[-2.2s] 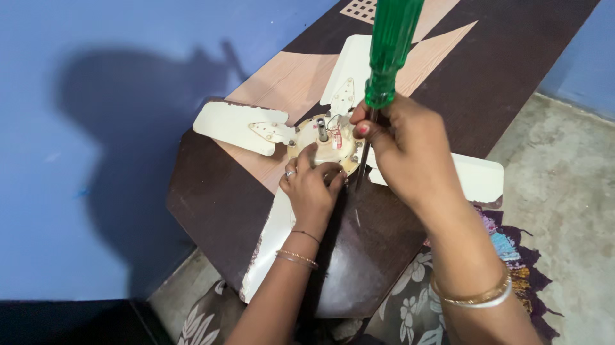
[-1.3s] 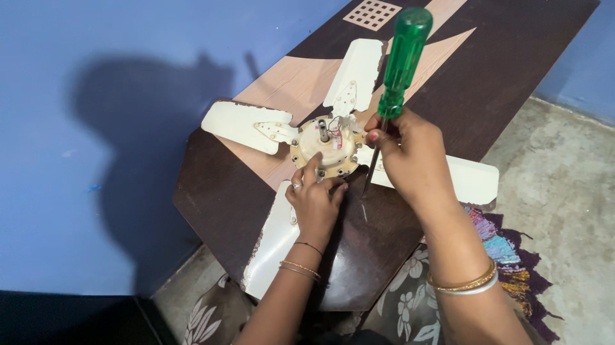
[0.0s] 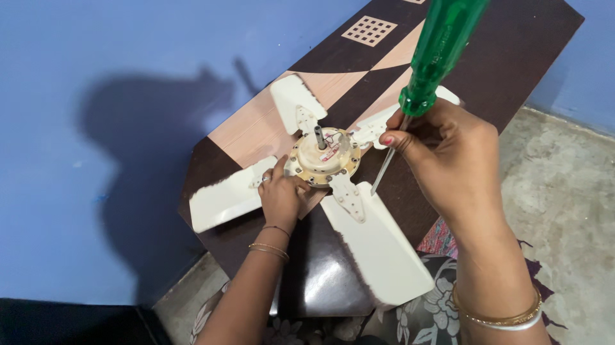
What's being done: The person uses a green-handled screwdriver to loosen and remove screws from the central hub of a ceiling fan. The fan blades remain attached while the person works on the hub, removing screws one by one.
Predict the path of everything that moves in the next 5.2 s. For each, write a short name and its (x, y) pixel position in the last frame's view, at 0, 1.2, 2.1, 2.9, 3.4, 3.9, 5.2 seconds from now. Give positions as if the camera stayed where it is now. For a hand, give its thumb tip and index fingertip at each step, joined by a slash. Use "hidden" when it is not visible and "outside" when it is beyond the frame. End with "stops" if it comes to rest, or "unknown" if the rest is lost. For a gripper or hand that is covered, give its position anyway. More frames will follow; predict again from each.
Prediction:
green-handled screwdriver: (416, 101) (388, 108) (356, 125) (330, 104) (295, 92) (294, 95) (280, 107)
left hand: (297, 191)/(309, 189) (319, 194)/(312, 186) (325, 189)/(320, 182) (323, 189)/(322, 183) (323, 190)/(322, 183) stops
right hand: (384, 134)/(395, 124) (351, 132)/(361, 124) (331, 141)/(328, 137) (305, 116)/(314, 98) (263, 76)/(287, 47) (262, 77)/(286, 43) (253, 104)/(277, 73)

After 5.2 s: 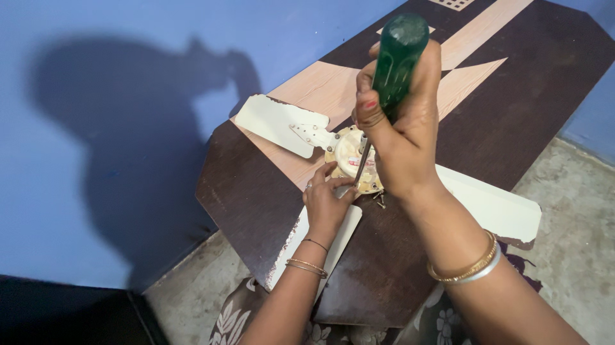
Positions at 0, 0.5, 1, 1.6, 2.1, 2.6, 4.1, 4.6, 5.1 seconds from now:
green-handled screwdriver: (386, 102) (396, 100) (360, 105) (431, 97) (391, 107) (381, 108) (395, 114) (343, 125) (407, 94)
right hand: (365, 95)/(382, 65) (428, 69)/(393, 65) (390, 90)/(345, 104) (467, 55)/(456, 42) (415, 84)/(390, 68) (404, 87)/(372, 77) (430, 88)/(382, 106) (318, 142)/(335, 91) (377, 104)/(392, 84)

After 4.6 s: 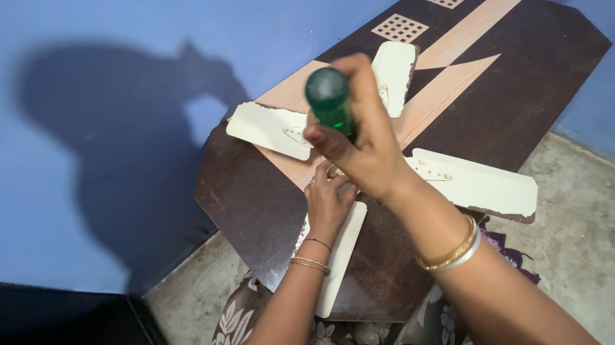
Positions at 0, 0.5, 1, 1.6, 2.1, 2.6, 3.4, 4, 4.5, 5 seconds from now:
green-handled screwdriver: (337, 120) (399, 90) (364, 95) (372, 96) (358, 119) (380, 114) (379, 111) (394, 105) (412, 109) (387, 114)
right hand: (313, 136)/(329, 87) (371, 100)/(384, 81) (357, 114)/(352, 113) (361, 118)/(357, 122) (345, 147)/(353, 128) (372, 137)/(365, 128) (364, 137)/(367, 127) (384, 139)/(378, 126) (370, 140)/(376, 128) (379, 141)/(370, 125)

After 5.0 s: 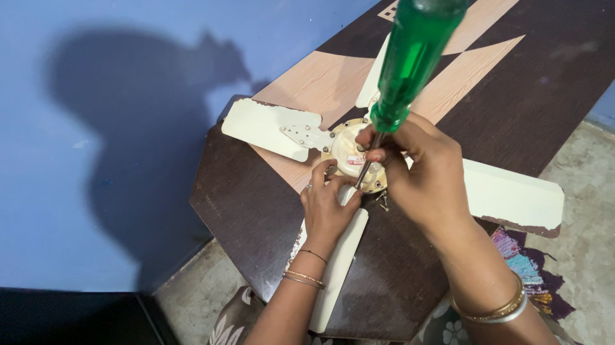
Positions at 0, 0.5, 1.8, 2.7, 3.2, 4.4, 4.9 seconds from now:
green-handled screwdriver: (388, 115) (379, 98) (408, 94) (404, 96) (421, 98) (409, 106) (434, 106)
right hand: (380, 146)/(368, 129) (366, 148)/(368, 136) (392, 146)/(374, 134) (372, 148)/(377, 134) (394, 148)/(380, 129) (388, 150)/(379, 143) (416, 157)/(407, 151)

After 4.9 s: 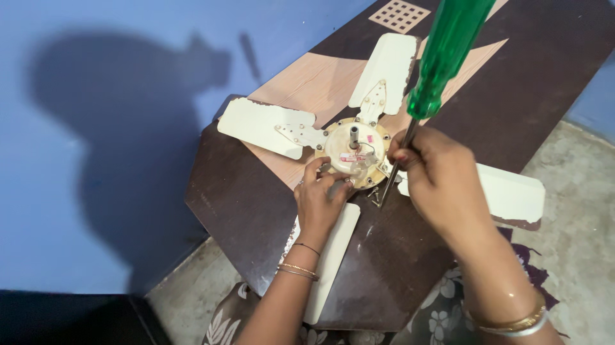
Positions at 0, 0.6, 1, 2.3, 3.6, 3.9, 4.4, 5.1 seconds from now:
green-handled screwdriver: (423, 103) (434, 143) (435, 142) (434, 137) (428, 137) (421, 139) (419, 142) (452, 139)
small metal screw: (349, 182) (318, 169) (284, 177) (285, 182) stops
left hand: (351, 186)/(346, 179) (317, 173)/(313, 165) (284, 180)/(281, 172) (355, 183)/(345, 175) (306, 174)/(304, 175) (282, 181)/(280, 181) (283, 184)/(280, 182) (334, 188)/(332, 189)
right hand: (407, 153)/(398, 147) (406, 170)/(397, 164) (405, 167)/(397, 163) (406, 167)/(397, 164) (398, 167)/(393, 166) (393, 168)/(388, 164) (392, 168)/(387, 166) (409, 165)/(399, 158)

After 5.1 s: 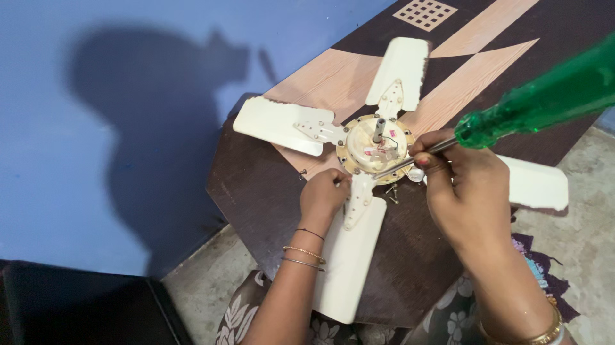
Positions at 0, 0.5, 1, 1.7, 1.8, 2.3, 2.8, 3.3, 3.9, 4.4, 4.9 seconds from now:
green-handled screwdriver: (476, 130) (472, 134) (477, 131) (465, 131) (466, 132) (460, 128) (457, 127) (458, 129) (440, 123) (391, 98) (425, 82)
left hand: (349, 180)/(347, 181) (364, 185)/(355, 167) (377, 187)/(366, 174) (377, 186)/(369, 176) (376, 185)/(368, 177) (375, 185)/(369, 177) (374, 184)/(370, 177) (374, 184)/(370, 177) (374, 184)/(371, 176) (372, 183)/(368, 174) (369, 185)/(365, 175)
right hand: (429, 155)/(420, 149) (429, 157)/(418, 151) (431, 150)/(421, 145) (419, 154)/(412, 151) (422, 153)/(414, 148) (420, 154)/(411, 148) (421, 154)/(411, 148) (423, 156)/(410, 150) (412, 152)/(402, 146) (378, 135)/(379, 127) (392, 122)/(391, 116)

